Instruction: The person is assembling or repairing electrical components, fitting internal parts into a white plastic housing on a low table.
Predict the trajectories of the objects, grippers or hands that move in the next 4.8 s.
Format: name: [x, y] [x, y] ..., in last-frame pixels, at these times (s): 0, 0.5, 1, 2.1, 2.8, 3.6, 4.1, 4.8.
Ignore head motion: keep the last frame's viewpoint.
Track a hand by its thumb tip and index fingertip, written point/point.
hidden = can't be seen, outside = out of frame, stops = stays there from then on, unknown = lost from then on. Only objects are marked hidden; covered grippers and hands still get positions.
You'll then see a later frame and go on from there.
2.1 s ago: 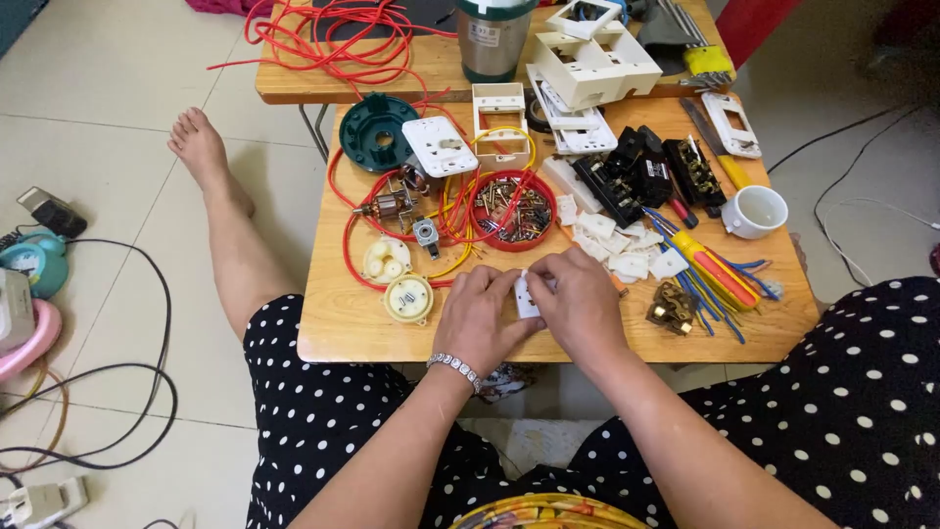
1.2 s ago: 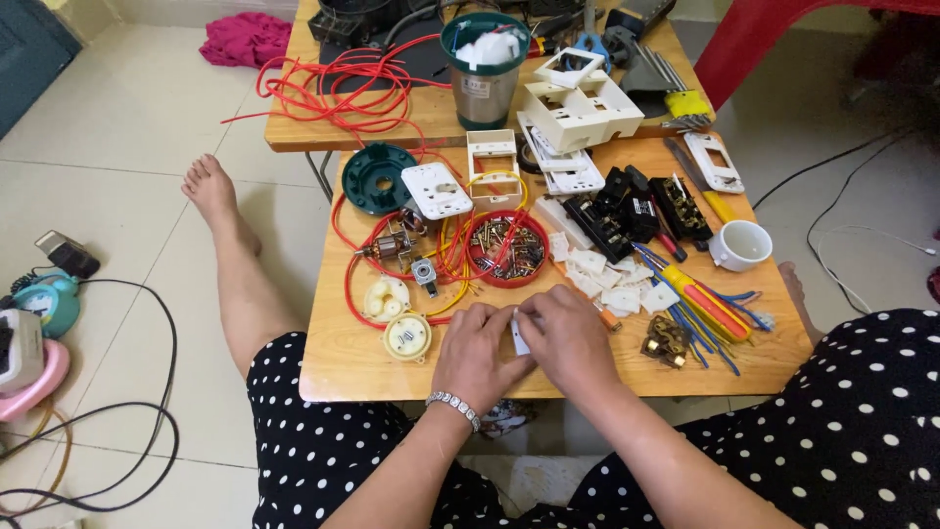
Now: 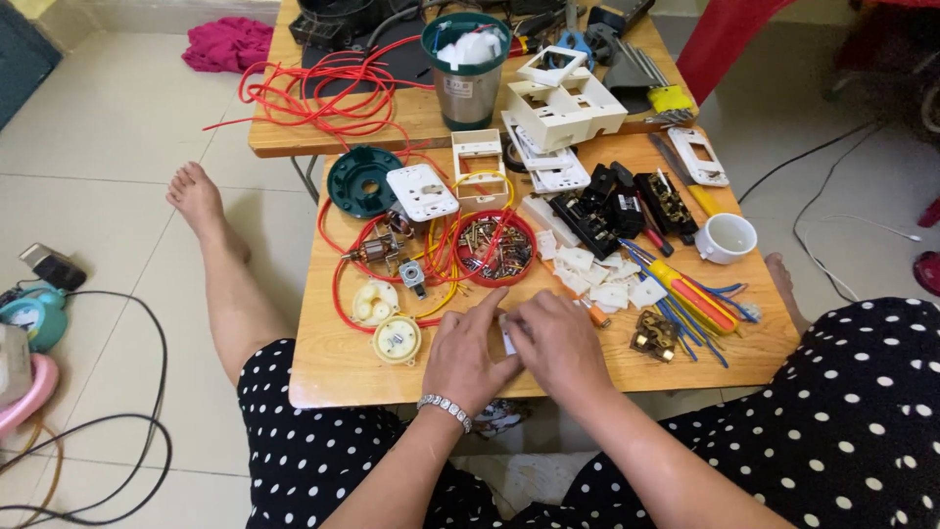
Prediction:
white plastic socket housing: [510, 339] [535, 325] [536, 322] [533, 324] [542, 318] [500, 326] [533, 327] [538, 330]
left hand: [517, 359]/[503, 290] [525, 362]/[504, 289] [525, 360]/[512, 307] [526, 355]/[513, 304] [521, 332]/[511, 318] [508, 334]/[503, 329] [512, 339]/[507, 327] [513, 342]/[507, 332]
right hand: [509, 328]/[515, 322] [535, 344]/[539, 338] [529, 345]/[534, 339] [550, 307]/[560, 308] [590, 321]/[593, 314] [505, 328]/[505, 324] [568, 319]/[564, 313] [582, 326]/[579, 316]

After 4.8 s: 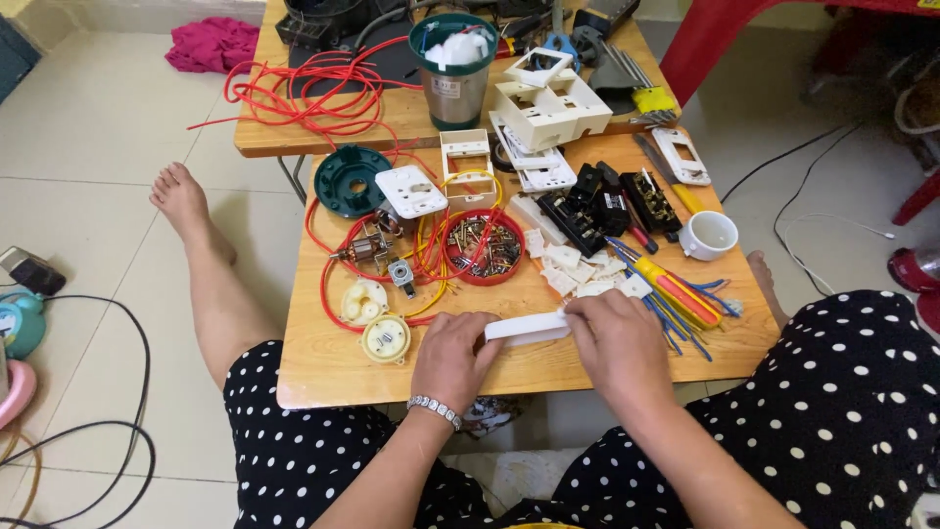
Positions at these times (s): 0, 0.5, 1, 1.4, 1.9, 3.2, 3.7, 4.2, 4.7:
white plastic socket housing: [527, 328] [495, 329] [525, 325] [556, 321] [534, 303] [533, 309] [513, 331] [521, 334] [531, 331]
left hand: [503, 340]/[497, 330] [499, 340]/[495, 330] [516, 345]/[502, 306] [545, 328]/[547, 319] [550, 308]/[550, 296] [541, 318]/[541, 303] [516, 336]/[532, 316] [519, 338]/[530, 310] [518, 341]/[519, 297]
right hand: [571, 322]/[567, 314] [503, 327]/[507, 322] [575, 324]/[576, 317] [573, 322]/[572, 312] [548, 302]/[541, 290] [562, 302]/[557, 296] [526, 331]/[525, 325] [536, 322]/[538, 320] [561, 323]/[563, 317]

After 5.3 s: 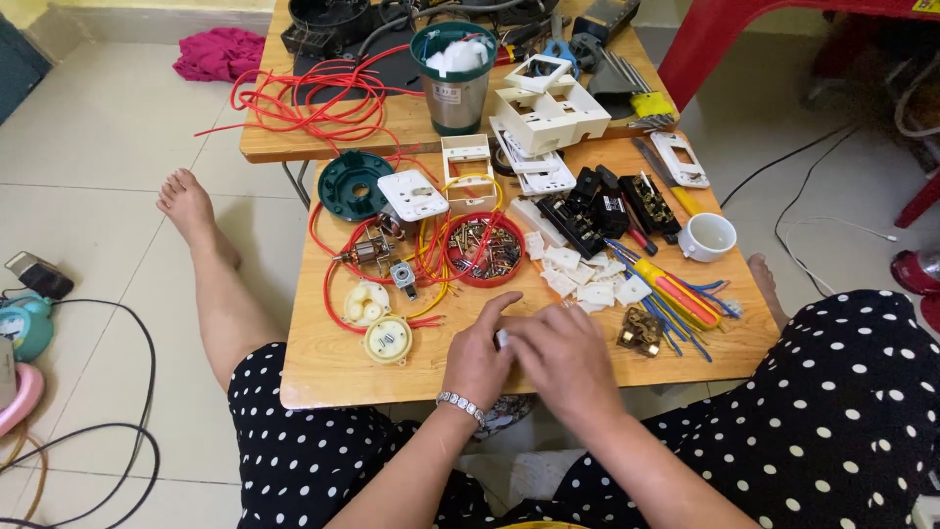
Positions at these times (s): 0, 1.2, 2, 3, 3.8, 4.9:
white plastic socket housing: [504, 338] [534, 323] [541, 319] [542, 329] [568, 301] [527, 299]
left hand: [504, 342]/[519, 292] [515, 350]/[525, 302] [515, 343]/[525, 306] [551, 366]/[534, 314] [560, 308]/[560, 290] [534, 305]/[531, 287]
right hand: [508, 340]/[509, 336] [517, 344]/[517, 340] [502, 354]/[500, 346] [574, 311]/[574, 303] [593, 289]/[587, 282] [544, 288]/[541, 281]

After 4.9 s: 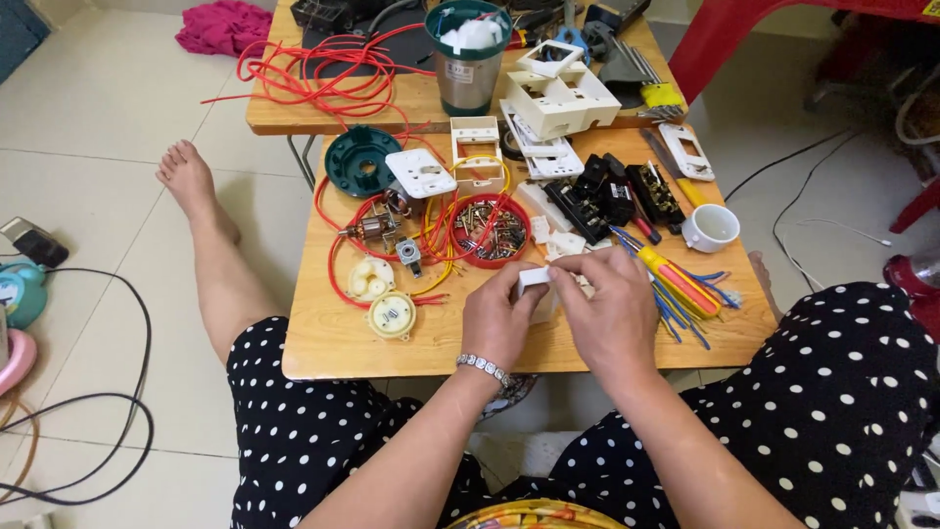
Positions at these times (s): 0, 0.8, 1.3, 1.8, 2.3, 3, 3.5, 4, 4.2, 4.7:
white plastic socket housing: [536, 287] [540, 287] [534, 293] [541, 291] [541, 296] [552, 290] [532, 310] [545, 307] [545, 308] [534, 296]
left hand: [543, 293]/[540, 275] [532, 281]/[515, 245] [552, 313]/[521, 261] [542, 307]/[510, 256] [551, 316]/[522, 264] [559, 312]/[527, 259] [513, 282]/[533, 292] [532, 283]/[529, 270] [535, 283]/[532, 269] [531, 283]/[522, 261]
right hand: [555, 275]/[553, 268] [598, 272]/[595, 266] [551, 283]/[550, 266] [564, 297]/[570, 289] [560, 298]/[565, 293] [578, 289]/[581, 280] [556, 283]/[559, 275] [554, 278]/[561, 273] [555, 279]/[561, 272] [576, 268]/[580, 262]

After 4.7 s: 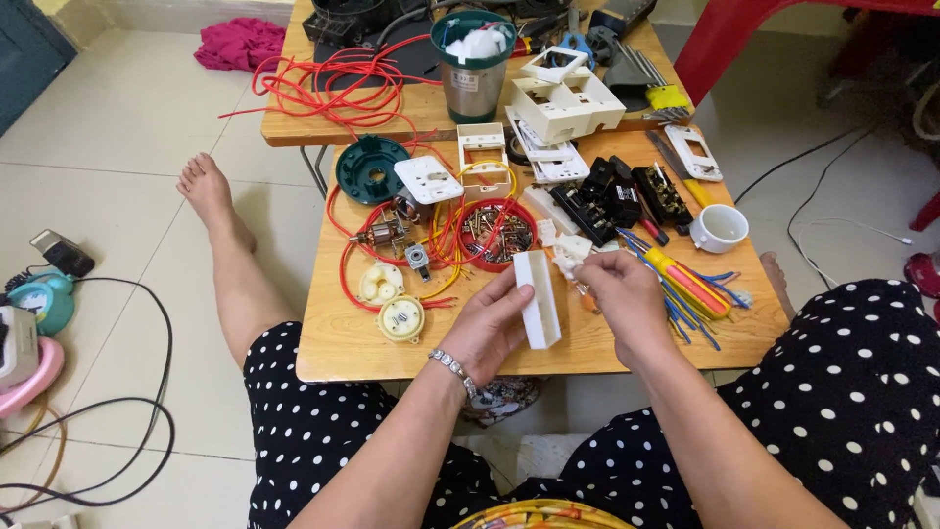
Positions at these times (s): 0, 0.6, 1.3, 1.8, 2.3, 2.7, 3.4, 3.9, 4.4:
white plastic socket housing: [536, 298] [543, 301] [543, 297] [538, 292] [529, 289] [556, 317] [552, 330] stops
left hand: [533, 286]/[524, 264] [547, 297]/[534, 264] [537, 287]/[529, 262] [533, 281]/[526, 259] [526, 275]/[521, 261] [538, 294]/[551, 293] [561, 337]/[532, 289] [553, 339]/[528, 291] [549, 345]/[531, 292]
right hand: [577, 270]/[582, 265] [553, 293]/[559, 283] [549, 286]/[557, 275] [548, 299]/[557, 287] [544, 304]/[558, 292] [566, 291]/[574, 285] [561, 333]/[564, 321] [560, 333]/[558, 327] [561, 332]/[558, 327]

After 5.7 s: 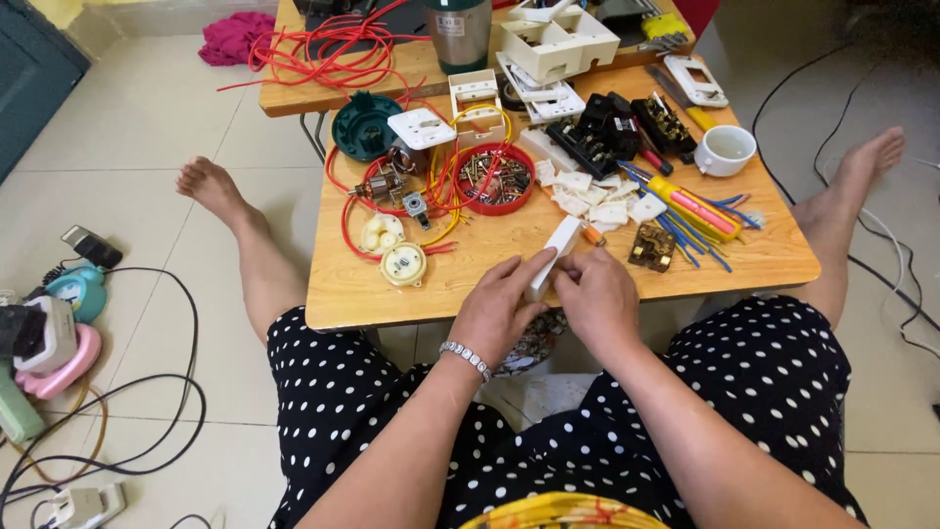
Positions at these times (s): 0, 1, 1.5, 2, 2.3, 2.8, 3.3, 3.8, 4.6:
white plastic socket housing: [555, 254] [550, 255] [546, 249] [548, 248] [547, 246] [543, 244] [539, 244] [531, 247] [532, 243]
left hand: [545, 310]/[552, 249] [542, 303]/[547, 244] [538, 295]/[534, 232] [540, 300]/[538, 234] [542, 299]/[537, 232] [542, 296]/[528, 228] [538, 295]/[527, 229] [540, 292]/[525, 231] [541, 281]/[519, 225]
right hand: [556, 274]/[559, 271] [565, 260]/[566, 258] [568, 257]/[571, 252] [562, 263]/[565, 262] [547, 272]/[550, 269] [541, 272]/[546, 270] [538, 275]/[540, 274] [526, 249]/[535, 246] [542, 231]/[544, 228]

